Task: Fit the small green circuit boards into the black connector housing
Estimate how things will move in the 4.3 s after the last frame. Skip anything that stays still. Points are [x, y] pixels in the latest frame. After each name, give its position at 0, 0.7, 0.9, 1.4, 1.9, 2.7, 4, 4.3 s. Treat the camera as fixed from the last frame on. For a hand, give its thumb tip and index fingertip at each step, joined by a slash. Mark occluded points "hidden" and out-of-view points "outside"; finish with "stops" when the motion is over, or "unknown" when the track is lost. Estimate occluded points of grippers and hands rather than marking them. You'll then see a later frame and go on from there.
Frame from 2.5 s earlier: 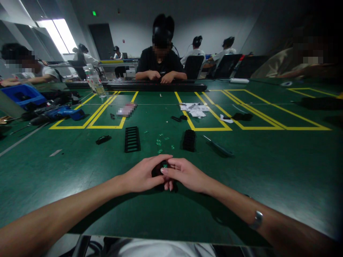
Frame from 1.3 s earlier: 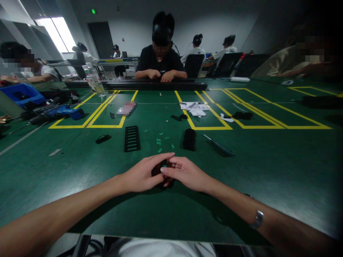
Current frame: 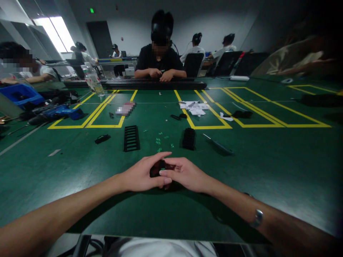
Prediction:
left hand: [170, 182]/[173, 155] [169, 180]/[175, 157] [169, 180]/[175, 157] [169, 180]/[175, 157] [169, 179]/[175, 157] [169, 183]/[173, 153] [165, 174]/[169, 163] [165, 173]/[168, 164]
right hand: [160, 174]/[159, 175] [160, 175]/[161, 178] [160, 175]/[161, 177] [161, 176]/[161, 177] [160, 175]/[161, 177] [161, 170]/[163, 176] [166, 158]/[164, 166] [166, 158]/[164, 166]

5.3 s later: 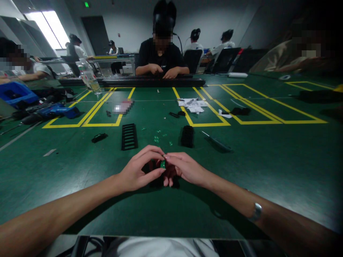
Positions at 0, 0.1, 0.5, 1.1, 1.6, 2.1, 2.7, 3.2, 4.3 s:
right hand: [164, 156]/[162, 165] [164, 157]/[162, 165] [164, 157]/[162, 165] [162, 163]/[163, 168] [161, 167]/[162, 168] [161, 168]/[161, 168] [162, 168]/[161, 168] [163, 170]/[160, 168] [159, 169]/[161, 169]

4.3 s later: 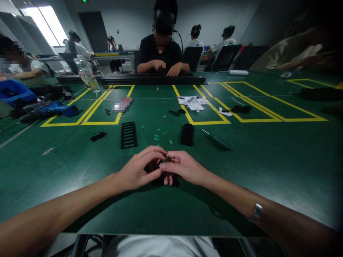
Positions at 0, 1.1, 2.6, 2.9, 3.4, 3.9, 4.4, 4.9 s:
left hand: [162, 172]/[166, 162] [166, 177]/[172, 153] [165, 177]/[174, 153] [166, 179]/[173, 151] stops
right hand: [159, 168]/[161, 167] [157, 170]/[160, 171] [159, 169]/[161, 175] [158, 169]/[161, 173] [158, 172]/[155, 171] [159, 173]/[159, 174] stops

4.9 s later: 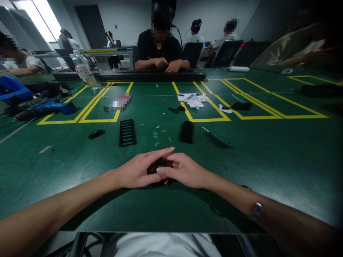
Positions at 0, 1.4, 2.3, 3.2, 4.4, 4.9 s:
left hand: [164, 178]/[173, 149] [165, 177]/[172, 149] [166, 175]/[172, 149] [165, 177]/[170, 146] [158, 160]/[163, 157] [156, 163]/[166, 163]
right hand: [157, 171]/[158, 173] [155, 170]/[157, 172] [156, 168]/[157, 171] [157, 167]/[155, 167] [161, 157]/[162, 167] [160, 160]/[162, 172]

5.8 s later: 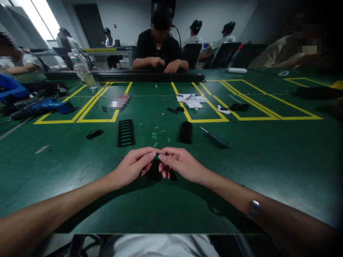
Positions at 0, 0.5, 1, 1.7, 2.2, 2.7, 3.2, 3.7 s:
left hand: [155, 155]/[163, 153] [156, 161]/[165, 155] [155, 164]/[167, 158] stops
right hand: [159, 157]/[158, 163] [159, 162]/[159, 166] [159, 167]/[158, 168] [158, 167]/[158, 169] [159, 167]/[159, 167] stops

